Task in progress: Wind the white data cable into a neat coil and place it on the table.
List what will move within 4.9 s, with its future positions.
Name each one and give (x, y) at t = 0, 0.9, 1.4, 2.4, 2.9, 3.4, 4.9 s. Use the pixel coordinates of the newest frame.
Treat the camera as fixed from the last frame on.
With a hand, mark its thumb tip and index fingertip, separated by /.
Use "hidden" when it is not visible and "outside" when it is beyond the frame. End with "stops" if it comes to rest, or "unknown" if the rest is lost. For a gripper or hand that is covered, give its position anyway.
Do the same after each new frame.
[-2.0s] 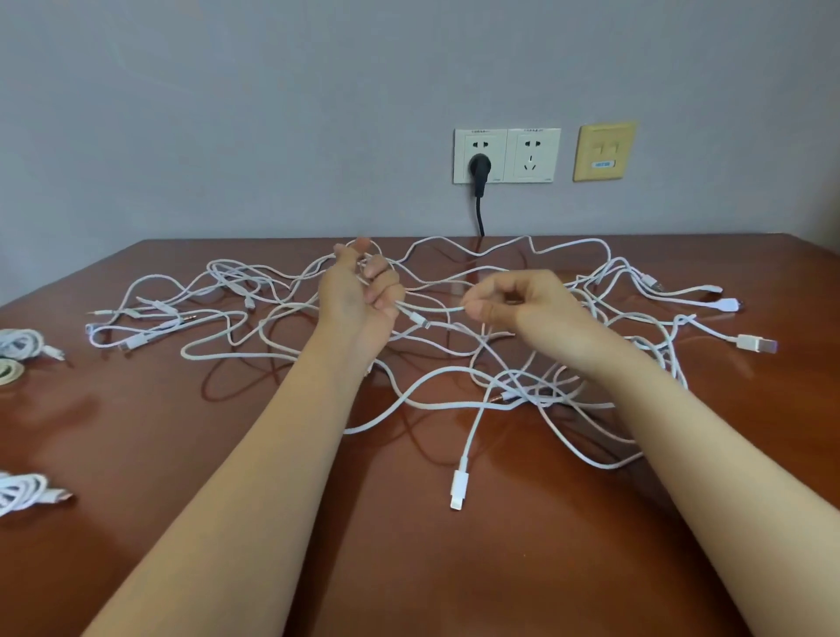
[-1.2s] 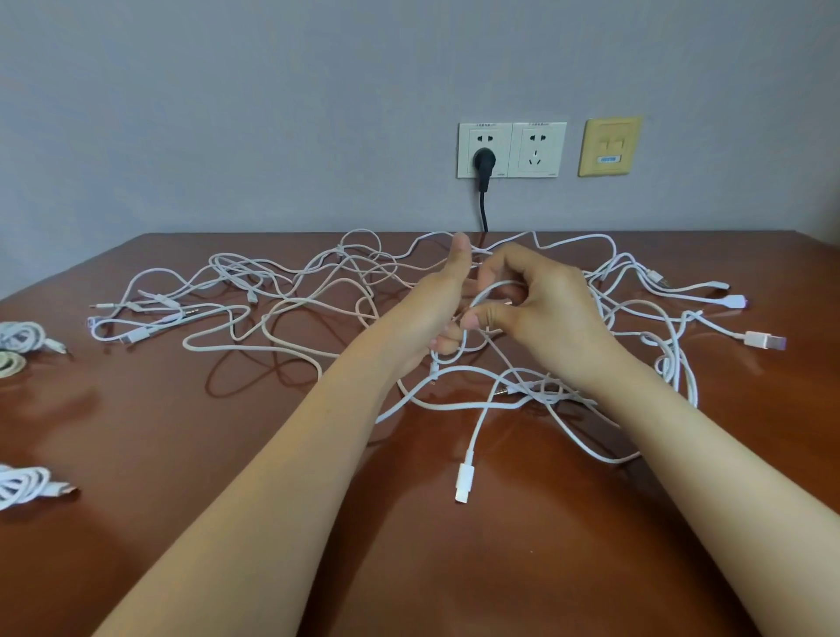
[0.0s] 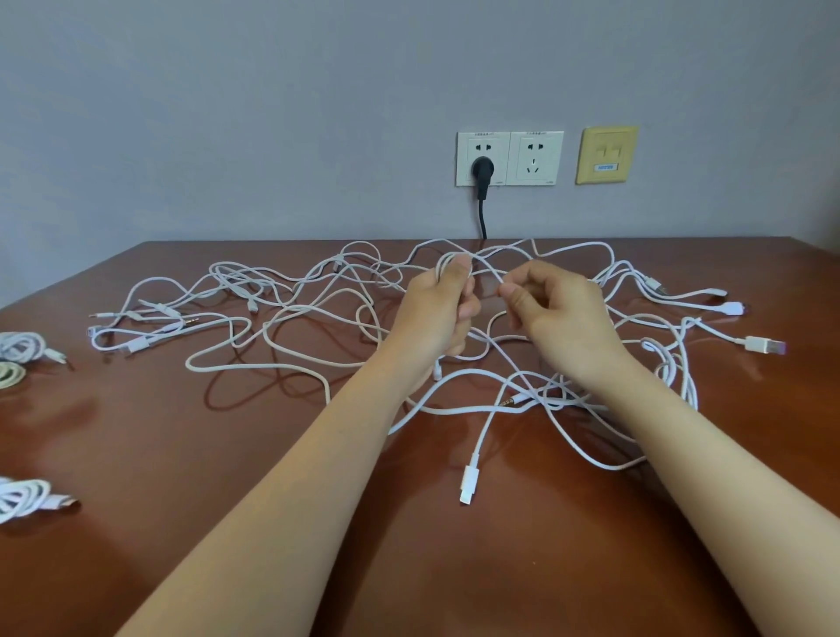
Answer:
white data cable: (462, 259) (448, 276) (430, 323) (449, 333) (483, 335) (466, 292) (430, 322)
left hand: (462, 252)/(464, 293) (451, 272)/(465, 303) (404, 267)/(428, 278) (436, 237)/(510, 304) unknown
right hand: (500, 281)/(498, 294) (474, 319)/(465, 310) (450, 323)/(457, 330) (448, 317)/(452, 307) (492, 295)/(487, 296) (502, 269)/(489, 291) (442, 334)/(442, 342)

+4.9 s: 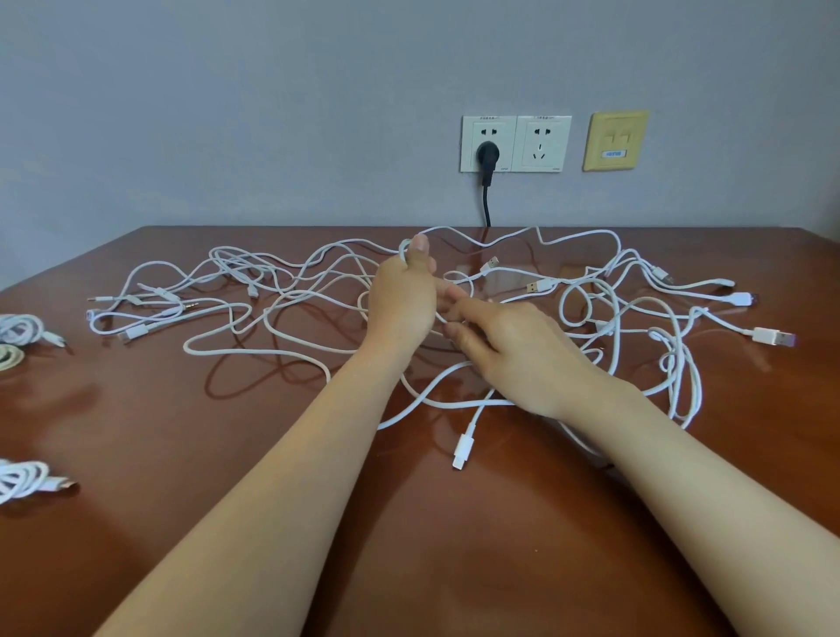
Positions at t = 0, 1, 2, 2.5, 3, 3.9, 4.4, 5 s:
white data cable: (433, 309) (403, 308) (454, 300) (485, 299) (466, 282) (426, 245) (425, 241) (414, 293)
left hand: (413, 230)/(434, 271) (365, 232)/(390, 255) (443, 208)/(473, 292) unknown
right hand: (445, 321)/(445, 329) (462, 295)/(471, 301) (423, 349)/(489, 301) (459, 345)/(512, 302) (497, 289)/(507, 307) (479, 279)/(479, 292) (477, 298)/(478, 311) (474, 298)/(494, 312)

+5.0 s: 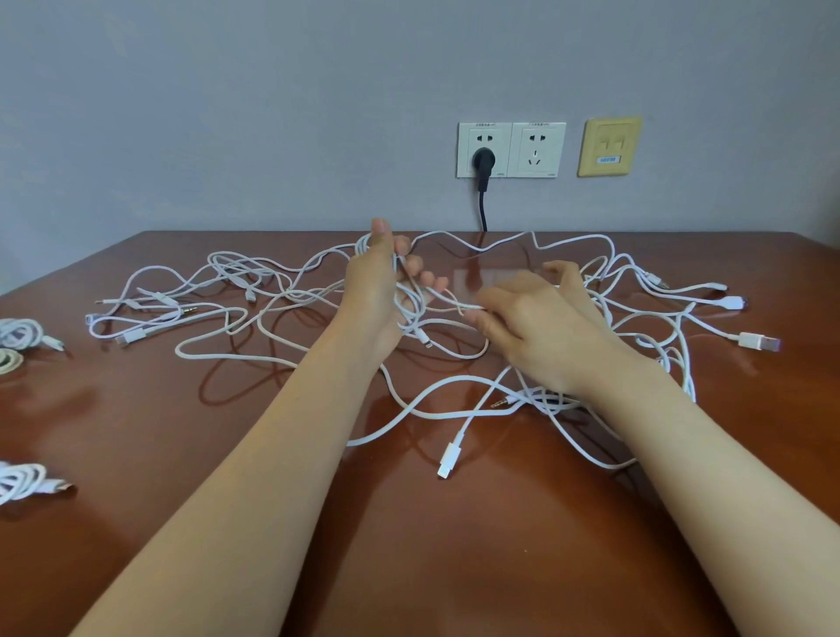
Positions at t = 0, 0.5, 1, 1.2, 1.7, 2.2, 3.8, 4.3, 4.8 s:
white data cable: (408, 297) (444, 286) (476, 300) (457, 286) (402, 290) (433, 268) hidden (465, 345) (522, 286)
left hand: (378, 216)/(405, 251) (434, 209)/(453, 294) (520, 315)/(501, 336) (503, 286)/(493, 329) (429, 247)/(431, 280) (465, 251)/(458, 290) unknown
right hand: (467, 302)/(487, 316) (436, 310)/(448, 322) (481, 266)/(498, 288) (494, 277)/(488, 301) (504, 314)/(472, 281) (483, 284)/(485, 245) unknown

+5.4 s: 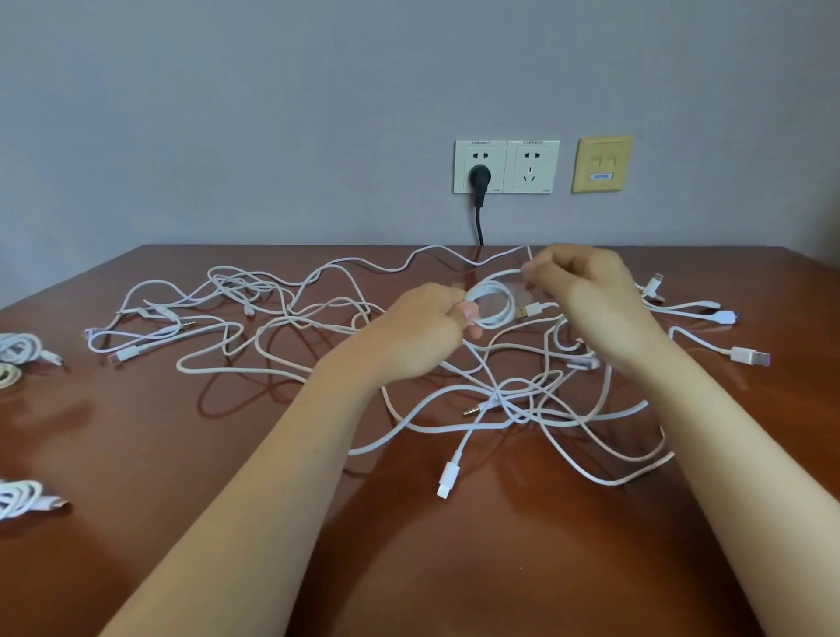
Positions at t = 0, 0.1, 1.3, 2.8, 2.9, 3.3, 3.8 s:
white data cable: (488, 303) (499, 323) (483, 326) (467, 267) (466, 277) (479, 295) (509, 320)
left hand: (470, 300)/(476, 336) (485, 318)/(487, 355) (473, 324)/(469, 324) (454, 265)/(452, 262) (453, 274)/(449, 272) (473, 297)/(465, 301) (495, 318)/(490, 320)
right hand: (522, 255)/(521, 286) (513, 259)/(514, 282) (480, 287)/(478, 302) (462, 311)/(481, 342) (461, 309)/(472, 331) (483, 285)/(485, 295) (490, 283)/(505, 284)

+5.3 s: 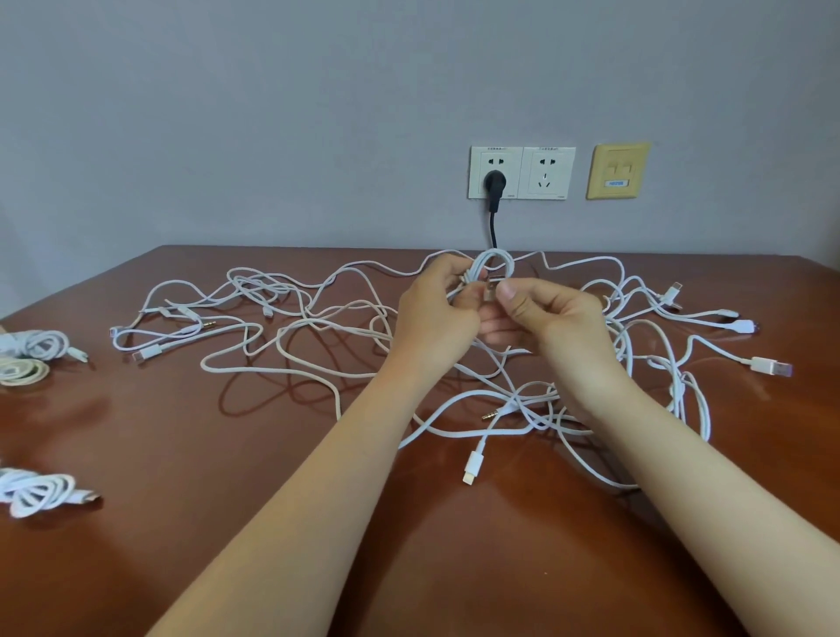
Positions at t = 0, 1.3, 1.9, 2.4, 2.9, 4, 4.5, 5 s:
white data cable: (486, 269) (525, 285) (524, 285) (505, 285) (496, 296) (404, 263) (170, 288) (5, 382)
left hand: (474, 285)/(487, 272) (516, 301)/(525, 290) (510, 301)/(518, 299) (499, 292)/(506, 289) (496, 285)/(501, 288) (380, 254)/(382, 253) (205, 252)/(209, 265) (76, 328)/(69, 357)
right hand: (494, 286)/(478, 289) (529, 271)/(532, 303) (519, 284)/(517, 293) (508, 277)/(504, 276) (498, 282)/(496, 283) (439, 273)/(431, 270) (255, 303)/(255, 301) (112, 376)/(108, 375)

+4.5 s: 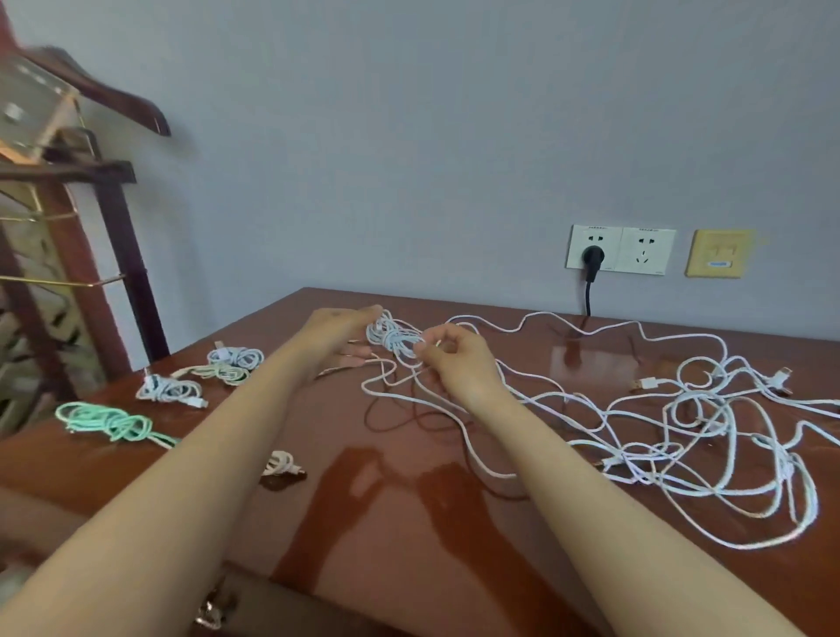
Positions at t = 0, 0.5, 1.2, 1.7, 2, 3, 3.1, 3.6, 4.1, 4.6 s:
white data cable: (394, 336) (289, 383) (261, 417) stops
thin white cable: (338, 344) (338, 344) (338, 344) (338, 344) (338, 344) (347, 342) (347, 344) (390, 333) (499, 308) (640, 337)
left hand: (386, 307)/(379, 315) (293, 351)/(280, 371) (275, 370)/(271, 373) (349, 386)/(351, 384) (370, 389)/(367, 368) (334, 367)/(333, 350) (336, 369)/(338, 366) (384, 321)/(397, 333) (489, 296)/(501, 303) (508, 376)/(528, 370)
right hand: (415, 347)/(421, 347) (315, 388)/(314, 387) (352, 385)/(348, 368) (405, 392)/(405, 389) (451, 398)/(451, 403) (425, 374)/(424, 370) (425, 375)/(422, 371) (451, 358)/(437, 346) (497, 317)/(492, 318) (621, 312)/(598, 302)

